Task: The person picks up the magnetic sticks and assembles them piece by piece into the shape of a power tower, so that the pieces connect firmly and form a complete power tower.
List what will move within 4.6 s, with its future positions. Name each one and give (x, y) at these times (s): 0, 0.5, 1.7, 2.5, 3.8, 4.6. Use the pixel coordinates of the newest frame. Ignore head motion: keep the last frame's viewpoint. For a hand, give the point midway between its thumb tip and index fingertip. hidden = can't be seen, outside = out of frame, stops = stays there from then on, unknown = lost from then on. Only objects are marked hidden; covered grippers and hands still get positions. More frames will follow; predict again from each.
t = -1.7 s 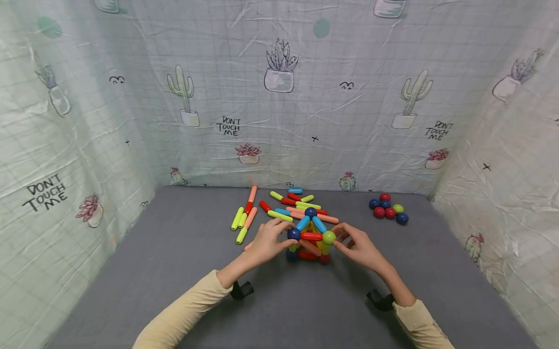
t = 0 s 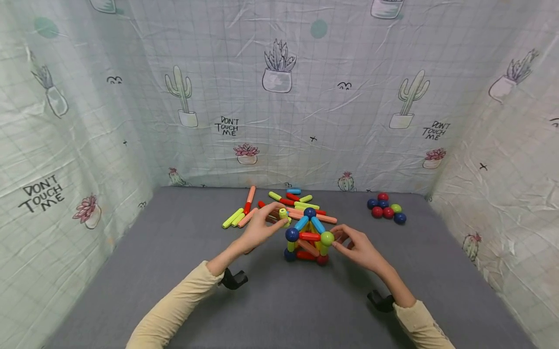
short lime green stick: (284, 214) (293, 224) (326, 221) stops
short lime green stick: (238, 220) (238, 220) (241, 216) hidden (293, 228) (299, 208)
left hand: (286, 218) (290, 231) (240, 214) (240, 219) (291, 239) (272, 206)
right hand: (329, 240) (330, 238) (329, 232) (325, 236) (326, 233) (315, 242)

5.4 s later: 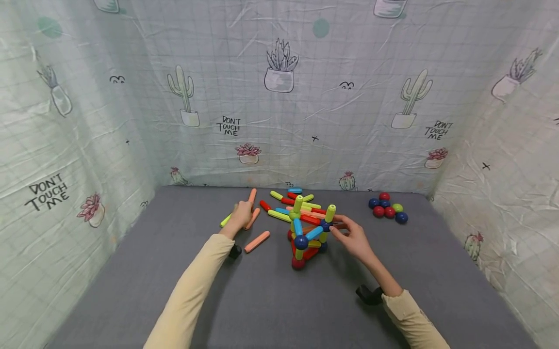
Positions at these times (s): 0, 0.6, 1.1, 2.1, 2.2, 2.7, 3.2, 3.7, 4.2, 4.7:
red magnetic ball: (378, 210) (378, 210) (378, 210) (378, 210) (378, 210) (377, 211) (376, 211) (369, 209) (312, 204) (292, 210)
left hand: (250, 214) (250, 210) (292, 223) (293, 232) (289, 227) (289, 225) (289, 229) (293, 224) stops
right hand: (328, 223) (330, 226) (329, 226) (330, 230) (330, 233) (368, 211) (375, 209) (366, 208) (309, 207) (317, 191)

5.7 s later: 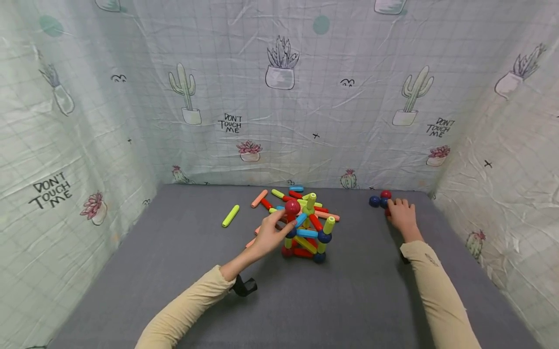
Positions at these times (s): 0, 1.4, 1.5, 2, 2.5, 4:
red magnetic ball: (388, 212) (313, 188) stops
lime green magnetic ball: (399, 206) (399, 206) (399, 206) (395, 207) (393, 208) (334, 214)
left hand: (295, 220) (295, 222) (295, 221) (293, 222) (294, 220) (279, 216)
right hand: (388, 210) (315, 191) (319, 188) (395, 199) (393, 207) (330, 216)

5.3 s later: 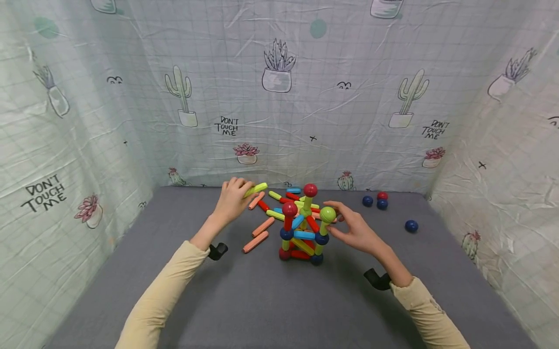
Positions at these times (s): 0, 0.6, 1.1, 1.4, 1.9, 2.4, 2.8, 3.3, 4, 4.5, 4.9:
lime green magnetic ball: (328, 214) (332, 214) (331, 213) (331, 214) (295, 222) stops
long lime green stick: (255, 190) (271, 200) (293, 213) (309, 223) (309, 224) (298, 208) stops
long peach stick: (263, 227) (263, 227) (263, 227) hidden hidden hidden hidden hidden (267, 223) (265, 220) (281, 194)
left hand: (255, 193) (307, 218) (309, 223) (306, 215) (303, 219) (295, 211) (284, 232) (286, 214) (266, 224) (261, 222) (278, 200)
right hand: (323, 218) (327, 219) (327, 219) (327, 220) (322, 230) (323, 233) (324, 240) (312, 250) (326, 233) (324, 211) (321, 211)

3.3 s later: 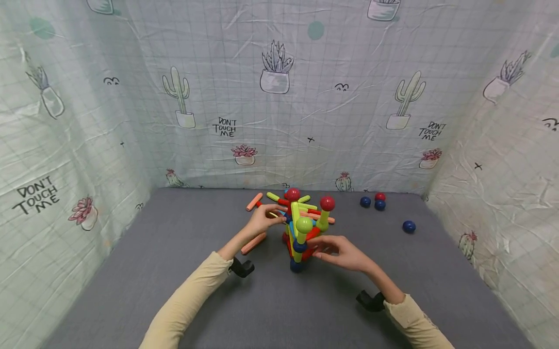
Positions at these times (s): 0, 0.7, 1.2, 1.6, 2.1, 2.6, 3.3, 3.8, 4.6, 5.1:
magnetic stick-and-ball tower: (303, 234) (303, 233) (303, 234) (303, 234) (307, 237) (304, 221) (308, 244) (306, 242) (305, 235) (305, 232)
long peach stick: hidden (265, 224) (264, 222) (280, 195) (320, 211) (336, 256) (316, 225) (313, 223) (304, 219) (304, 219)
left hand: (285, 216) (264, 225) (259, 224) (276, 201) (313, 217) (329, 249) (311, 229) (315, 230) (287, 245) (282, 219)
right hand: (311, 251) (324, 235) (322, 212) (320, 212) (322, 212) (322, 212) (323, 211) (322, 211) (325, 229) (320, 243)

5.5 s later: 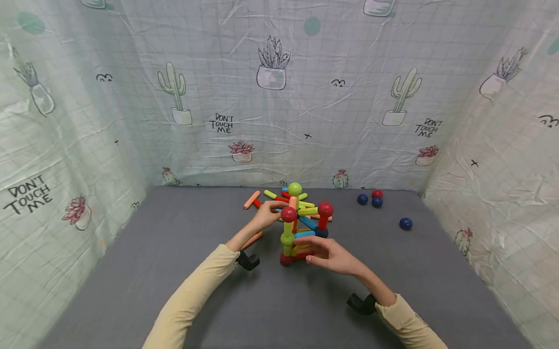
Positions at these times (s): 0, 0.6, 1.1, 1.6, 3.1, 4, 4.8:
long peach stick: (252, 239) (253, 238) (258, 214) (327, 230) (305, 223) (314, 220) (314, 220)
left hand: (287, 209) (254, 244) (257, 218) (316, 225) (297, 210) (277, 215) (275, 212)
right hand: (300, 251) (335, 207) (323, 209) (321, 211) (328, 212) (335, 221) (340, 200)

